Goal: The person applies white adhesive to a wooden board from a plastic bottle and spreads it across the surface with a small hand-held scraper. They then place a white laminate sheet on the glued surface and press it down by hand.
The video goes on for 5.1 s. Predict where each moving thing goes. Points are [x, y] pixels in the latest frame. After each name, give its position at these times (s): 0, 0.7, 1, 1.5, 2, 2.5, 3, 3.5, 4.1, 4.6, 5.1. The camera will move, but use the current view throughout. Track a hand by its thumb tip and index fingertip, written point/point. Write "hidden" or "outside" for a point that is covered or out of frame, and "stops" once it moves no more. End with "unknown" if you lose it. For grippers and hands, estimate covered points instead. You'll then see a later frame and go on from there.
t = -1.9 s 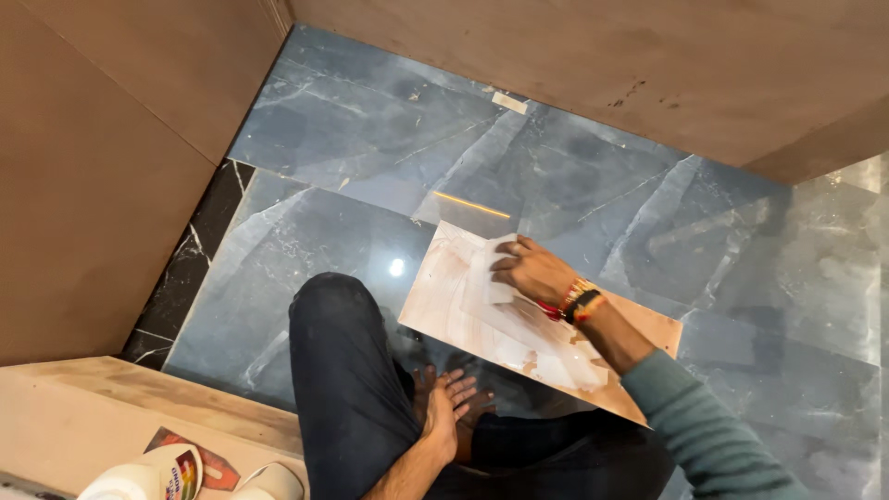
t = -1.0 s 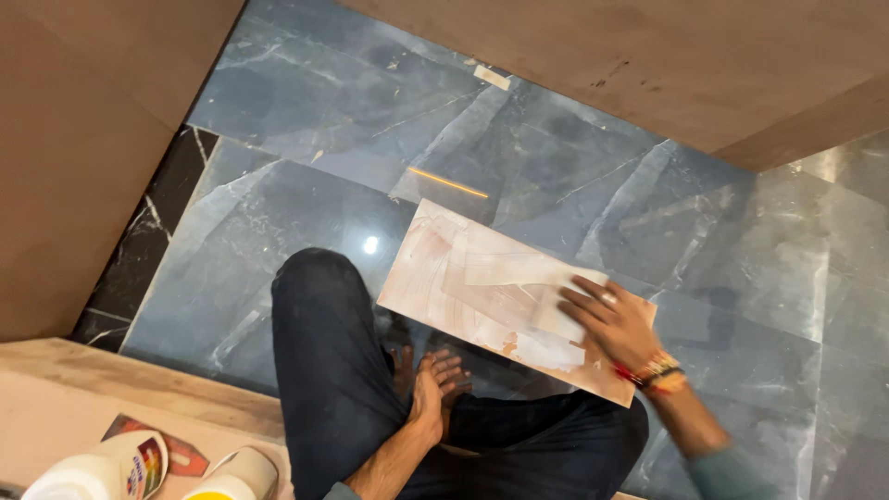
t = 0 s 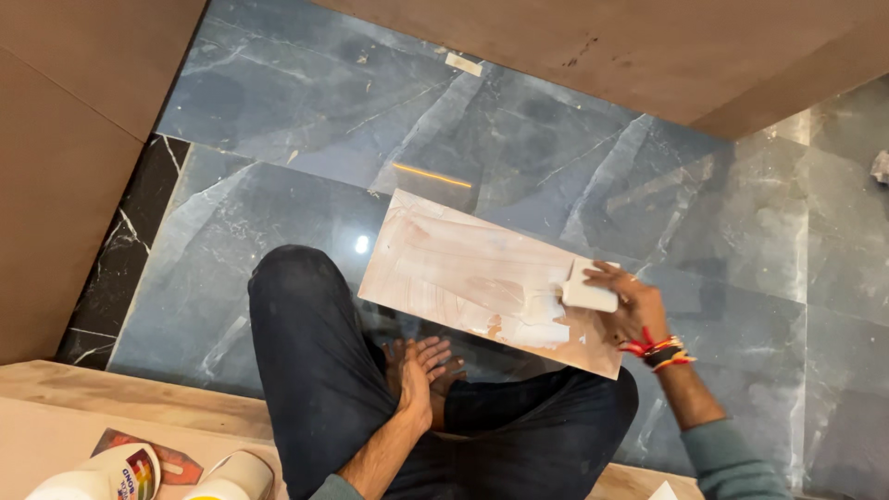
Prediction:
small white scraper card: [590, 286] [627, 284] [624, 296] [579, 286] [629, 296] [604, 273] [566, 279] [624, 311] [610, 297] [602, 304] [610, 337]
left hand: [410, 345]/[435, 343] [398, 343]/[427, 343] [402, 346]/[432, 351] [404, 346]/[432, 347] [405, 345]/[434, 347] [403, 342]/[436, 343] [410, 345]/[434, 344] [426, 348]/[447, 352] [446, 369]/[455, 344] [432, 362]/[431, 338] [458, 331]/[467, 316]
right hand: [606, 299]/[591, 282] [636, 299]/[620, 286] [636, 313]/[618, 291] [594, 308]/[573, 288] [643, 311]/[617, 297] [623, 290]/[594, 274] [582, 303]/[555, 284] [644, 334]/[614, 307] [623, 314]/[610, 299] [620, 320]/[607, 304] [626, 345]/[619, 329]

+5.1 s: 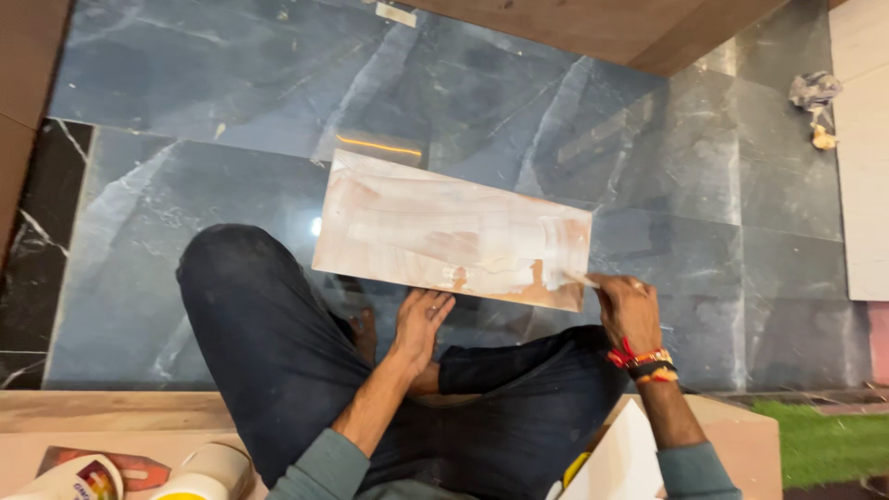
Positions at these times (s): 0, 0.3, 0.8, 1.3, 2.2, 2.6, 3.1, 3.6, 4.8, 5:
small white scraper card: [583, 281] [554, 294] [622, 275] [605, 236] [681, 293] outside hidden hidden [605, 273] [597, 249]
wooden drawer box with board face: [453, 232] [453, 231] [460, 193] [459, 228] [451, 231] stops
white plastic adhesive bottle: [72, 482] [72, 482] [72, 482] [72, 482] [72, 482] [72, 482] [72, 482] outside [120, 388] [137, 384]
left hand: [433, 293]/[440, 277] [459, 306]/[468, 287] [496, 265]/[504, 264] [316, 184]/[313, 188] [297, 320]/[276, 330] [417, 353]/[419, 340] [299, 378]/[287, 353] outside [170, 401]/[50, 364] [200, 413]/[42, 374]
right hand: [599, 286]/[592, 272] [556, 319]/[549, 293] [632, 272]/[628, 263] [614, 236]/[603, 229] [693, 305]/[701, 298] outside [599, 325]/[603, 316] unknown

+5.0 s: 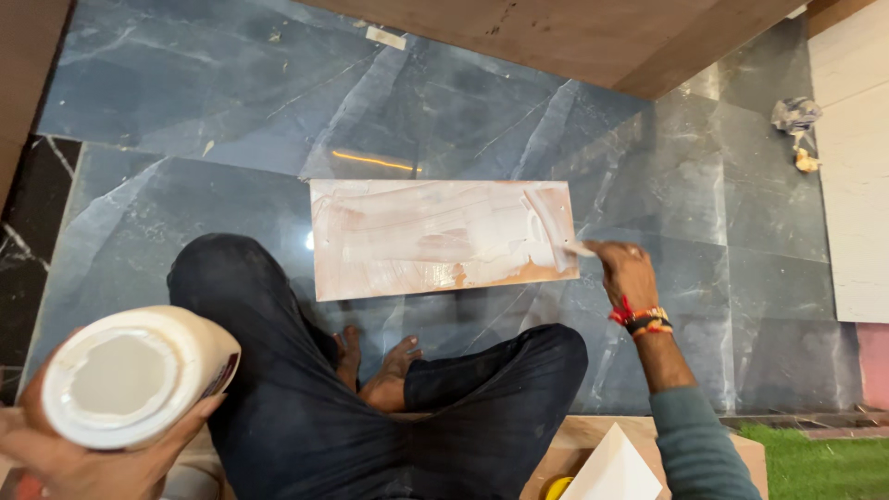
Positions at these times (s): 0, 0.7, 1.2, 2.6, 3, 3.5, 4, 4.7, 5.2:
small white scraper card: [581, 249] [562, 239] [518, 268] [458, 281] [468, 316] [412, 333] [523, 259] [519, 203] [489, 195]
white plastic adhesive bottle: [139, 374] [269, 317] [327, 300] [369, 313] [384, 311] [386, 317] [379, 307] [379, 312] [373, 315]
left hand: [199, 404]/[51, 361] [307, 344]/[225, 290] [356, 335]/[291, 263] [368, 363]/[327, 280] [381, 364]/[344, 277] [378, 378]/[345, 282] [376, 365]/[334, 271] [381, 361]/[340, 272] [382, 359]/[340, 273]
right hand: [609, 266]/[589, 246] [584, 258]/[562, 242] [525, 280]/[517, 257] [482, 288]/[471, 270] [470, 317]/[483, 317] [426, 332]/[409, 333] [537, 281]/[526, 245] [541, 206]/[524, 191] [516, 210]/[489, 211]

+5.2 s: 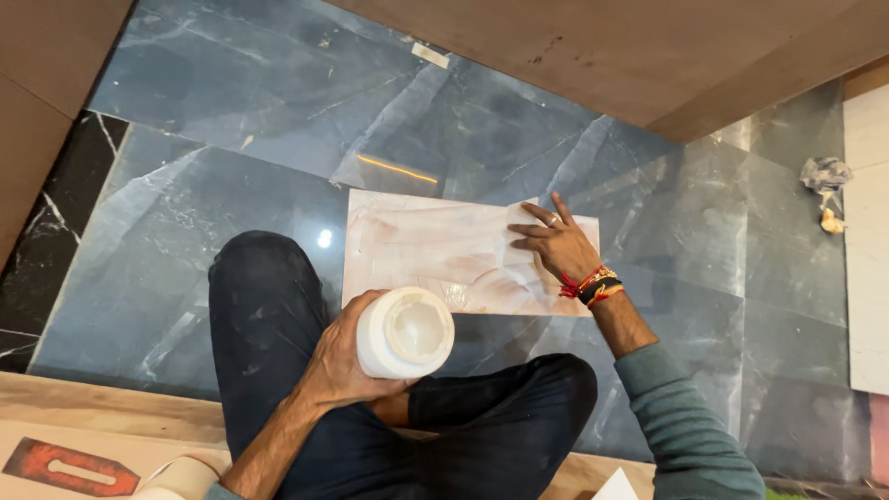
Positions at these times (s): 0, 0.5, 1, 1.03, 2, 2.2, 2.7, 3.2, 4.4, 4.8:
small white scraper card: [525, 232] [621, 206] [588, 218] [602, 218] [550, 205] [578, 206] [512, 277] [525, 320] [524, 315] [481, 328]
right hand: [550, 250]/[523, 247] [634, 224]/[603, 217] [599, 236]/[578, 228] [609, 234]/[590, 228] [568, 223]/[543, 217] [591, 220]/[574, 207] [530, 303]/[514, 276] [534, 346]/[536, 327] [512, 337]/[521, 306] [464, 358]/[468, 328]

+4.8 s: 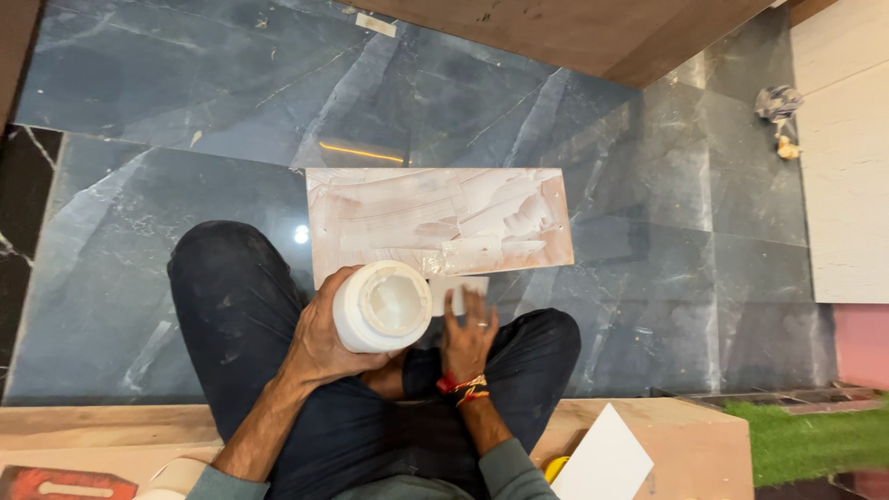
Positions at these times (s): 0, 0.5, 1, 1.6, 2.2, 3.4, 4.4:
small white scraper card: [458, 294] [481, 316] [508, 308] [496, 293] hidden [407, 214] [529, 196]
white plastic adhesive bottle: [381, 307] [380, 310] [377, 309] [379, 310] [341, 302] [304, 267] [311, 267]
left hand: [393, 350]/[356, 265] [393, 352]/[354, 267] [392, 355]/[353, 268] [394, 358]/[352, 270] [376, 338]/[337, 289] [347, 300]/[267, 241] [354, 300]/[276, 244]
right hand: [446, 326]/[445, 297] [497, 326]/[523, 305] [532, 328]/[529, 303] [499, 316]/[551, 289] [408, 359]/[414, 332] [416, 221]/[403, 217] [562, 205]/[537, 195]

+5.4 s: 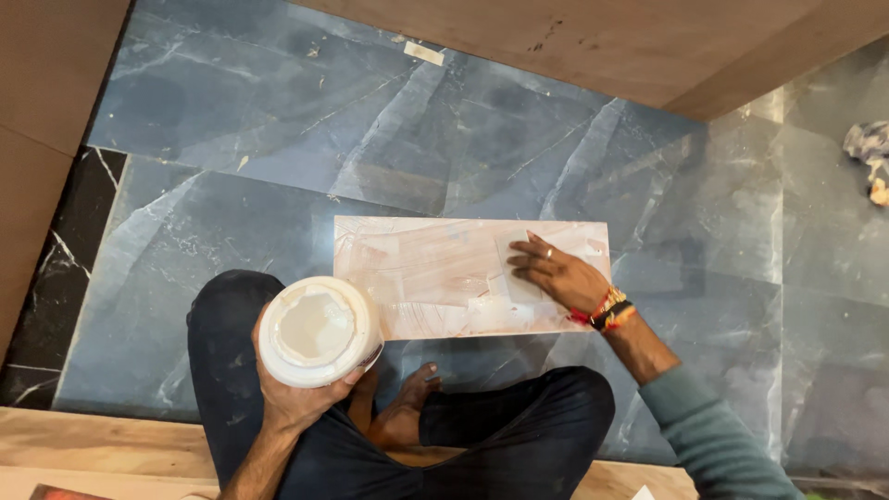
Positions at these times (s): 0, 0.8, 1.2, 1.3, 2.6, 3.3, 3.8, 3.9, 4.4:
small white scraper card: [521, 268] [569, 262] [577, 272] [560, 280] [552, 289] [532, 320] [446, 314] [476, 340] [523, 326]
right hand: [546, 279]/[527, 266] [578, 279]/[560, 265] [591, 284]/[575, 269] [575, 296]/[558, 279] [584, 297]/[564, 281] [542, 344]/[540, 319] [476, 313]/[453, 297] [508, 347]/[480, 329] [540, 355]/[538, 335]

